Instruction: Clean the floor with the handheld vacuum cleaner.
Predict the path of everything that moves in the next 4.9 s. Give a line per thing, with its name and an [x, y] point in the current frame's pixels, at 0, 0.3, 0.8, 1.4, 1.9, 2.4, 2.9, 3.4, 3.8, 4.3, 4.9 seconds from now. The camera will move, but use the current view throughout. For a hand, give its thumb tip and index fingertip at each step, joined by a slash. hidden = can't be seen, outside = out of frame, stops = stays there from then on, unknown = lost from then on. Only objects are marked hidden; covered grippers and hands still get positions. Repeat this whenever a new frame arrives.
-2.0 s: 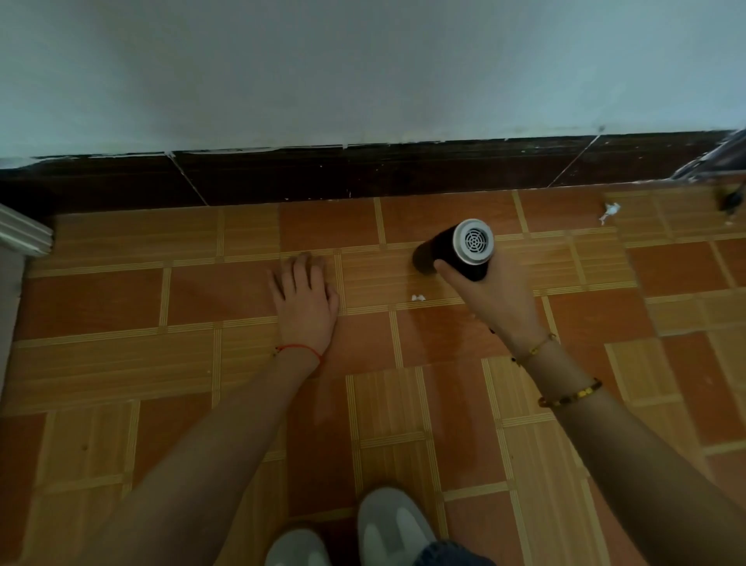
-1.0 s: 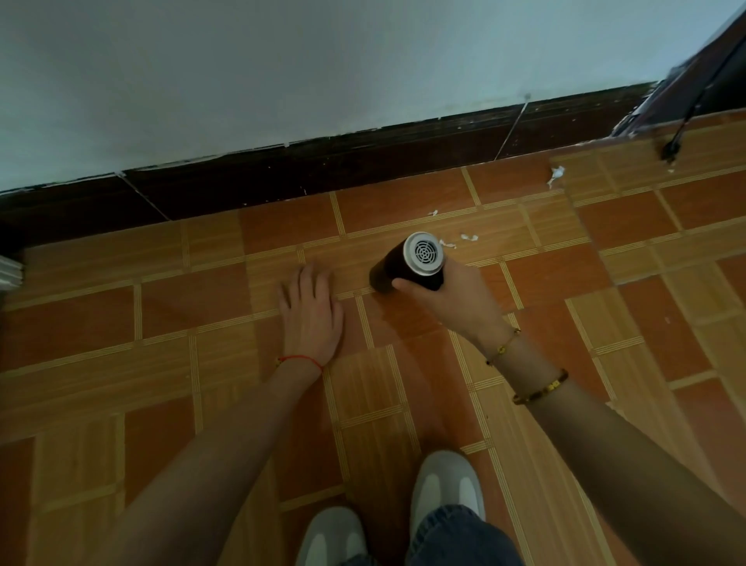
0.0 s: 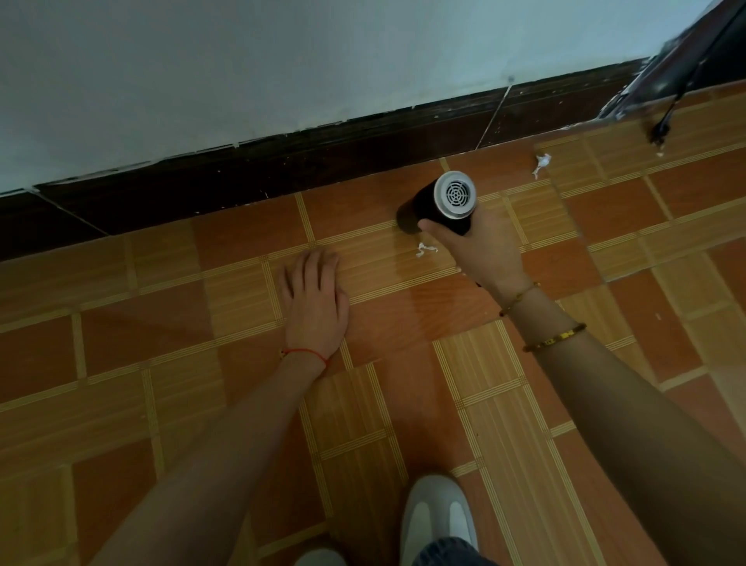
black handheld vacuum cleaner: [441, 204] [494, 204] [502, 233] [461, 228] [430, 222] [410, 226] [429, 228] [421, 247] [446, 262] [498, 306] [591, 216]
left hand: [335, 287]/[332, 259] [335, 286]/[330, 258] [335, 287]/[331, 258] [335, 287]/[331, 258] [335, 287]/[331, 257] [335, 287]/[331, 257] [334, 286]/[331, 257] [334, 286]/[331, 258] [335, 287]/[330, 260] [376, 294]/[371, 266] [447, 238]/[443, 213]
right hand: [421, 222]/[444, 205] [467, 214]/[497, 209] [475, 243]/[500, 242] [440, 244]/[466, 228] [411, 237]/[435, 218] [393, 242]/[419, 217] [407, 245]/[433, 228] [405, 266]/[426, 238] [430, 283]/[447, 260] [477, 324]/[501, 289] [571, 219]/[580, 236]

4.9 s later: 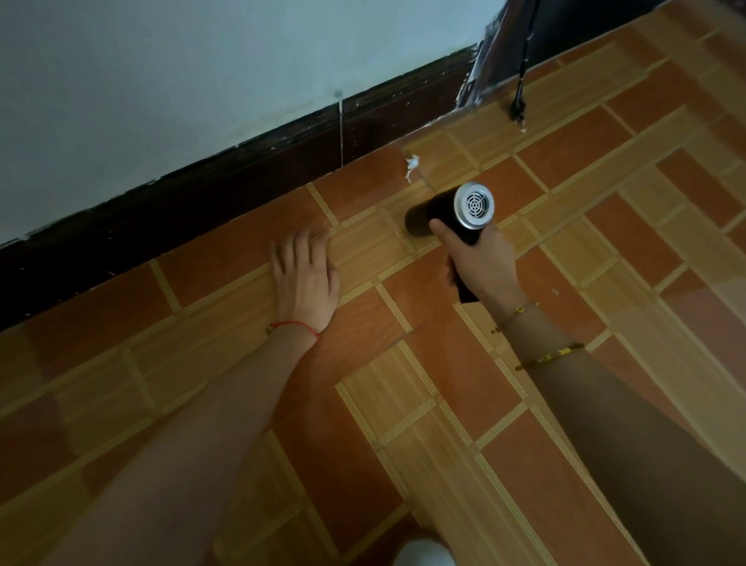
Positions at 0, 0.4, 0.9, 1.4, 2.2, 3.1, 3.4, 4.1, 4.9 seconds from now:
black handheld vacuum cleaner: [456, 214] [445, 155] [467, 147] [449, 146] [465, 143] [416, 158] [408, 161] [413, 168] [425, 170]
right hand: [434, 222]/[454, 234] [424, 159]/[451, 168] [445, 150]/[471, 158] [429, 150]/[449, 166] [445, 152]/[462, 161] [391, 170]/[420, 172] [387, 174]/[419, 160] [390, 178]/[423, 167] [403, 181]/[438, 162]

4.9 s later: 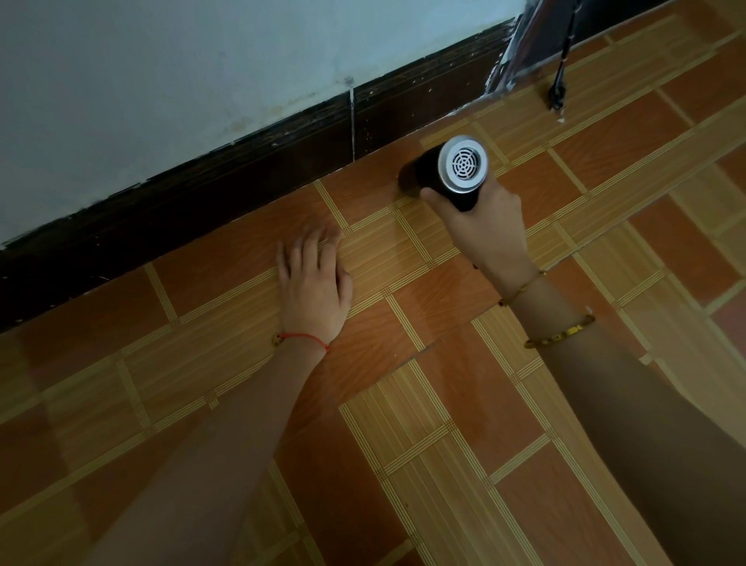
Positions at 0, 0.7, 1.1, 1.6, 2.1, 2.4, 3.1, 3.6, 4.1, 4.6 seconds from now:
black handheld vacuum cleaner: [446, 172] [435, 167] [441, 149] [420, 132] [425, 136] [456, 128] [424, 134] [407, 146] [417, 138] [419, 137]
right hand: [421, 185]/[462, 162] [410, 178]/[440, 177] [413, 158]/[444, 158] [385, 135]/[420, 150] [394, 143]/[425, 158] [427, 136]/[476, 120] [392, 144]/[426, 149] [382, 157]/[416, 147] [388, 149]/[433, 124] [389, 146]/[436, 126]

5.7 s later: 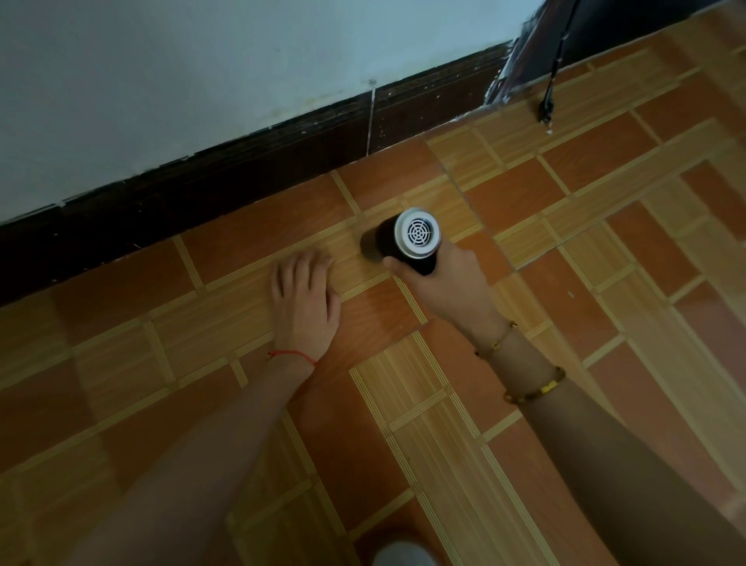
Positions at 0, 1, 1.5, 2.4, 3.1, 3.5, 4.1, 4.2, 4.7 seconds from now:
black handheld vacuum cleaner: [404, 240] [501, 305] [532, 311] [432, 261] [443, 239] [388, 285] [343, 329] [329, 324] [226, 363]
left hand: [327, 287]/[324, 261] [367, 326]/[369, 295] [385, 330]/[386, 293] [284, 339]/[279, 309] [283, 339]/[280, 308] [284, 339]/[281, 309] [237, 360]/[234, 332] [220, 370]/[213, 340] [148, 435]/[131, 402]
right hand: [385, 255]/[414, 224] [482, 319]/[507, 300] [510, 325]/[535, 319] [408, 275]/[443, 250] [416, 254]/[452, 230] [370, 309]/[392, 283] [336, 357]/[343, 325] [321, 353]/[328, 318] [216, 398]/[228, 342]

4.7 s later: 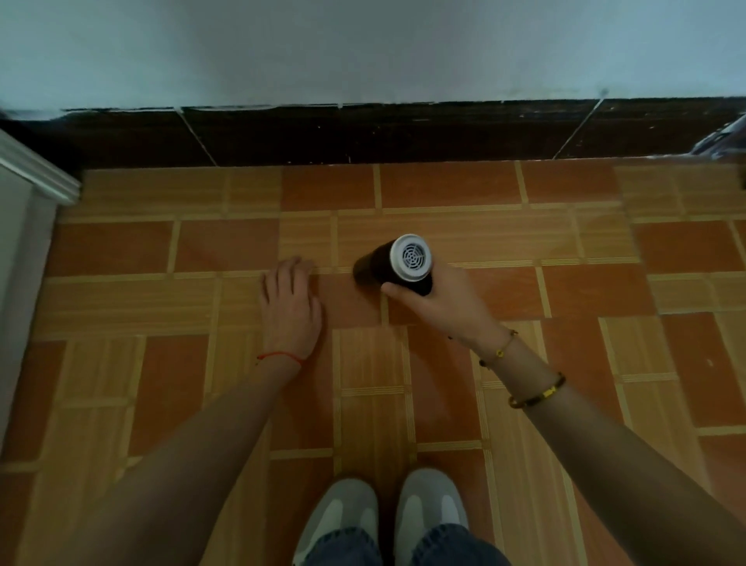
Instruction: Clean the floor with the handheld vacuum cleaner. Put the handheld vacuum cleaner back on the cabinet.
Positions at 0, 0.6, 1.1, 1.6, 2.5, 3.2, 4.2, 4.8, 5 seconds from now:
black handheld vacuum cleaner: [397, 264] [397, 233] [363, 219] [322, 215] [243, 169] [332, 211] [375, 240] [370, 36] hidden
left hand: [306, 297]/[306, 268] [287, 306]/[283, 282] [287, 310]/[284, 283] [286, 310]/[284, 281] [290, 312]/[284, 279] [289, 312]/[286, 284] [308, 278]/[324, 273] [241, 161]/[273, 159] unknown
right hand: [385, 283]/[400, 252] [380, 251]/[404, 228] [347, 237]/[372, 212] [309, 236]/[327, 205] [222, 189]/[253, 159] [320, 226]/[335, 241] [388, 239]/[372, 275] [389, 33]/[360, 125] unknown

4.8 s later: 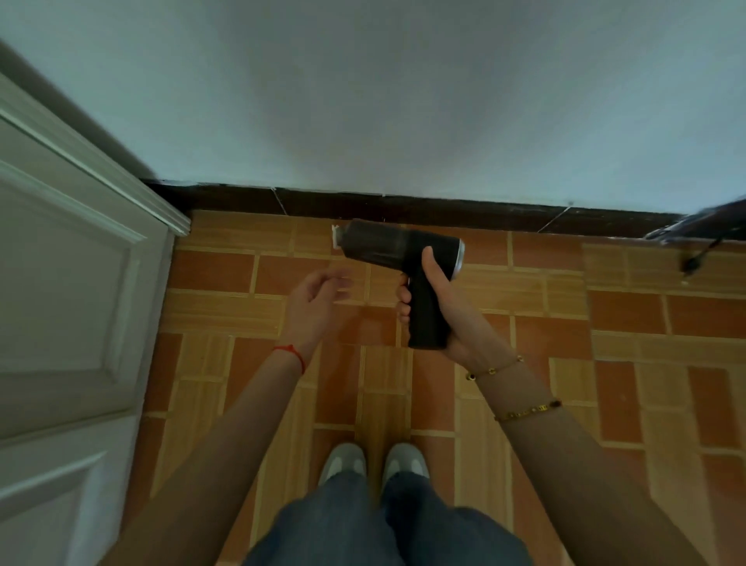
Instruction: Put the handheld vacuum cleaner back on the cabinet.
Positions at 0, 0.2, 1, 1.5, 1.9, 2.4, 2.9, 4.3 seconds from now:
black handheld vacuum cleaner: [408, 251] [451, 151] hidden hidden hidden hidden hidden hidden
left hand: [335, 278]/[349, 272] [311, 225]/[342, 218] unknown
right hand: [416, 255]/[399, 286] [486, 146]/[437, 232] unknown

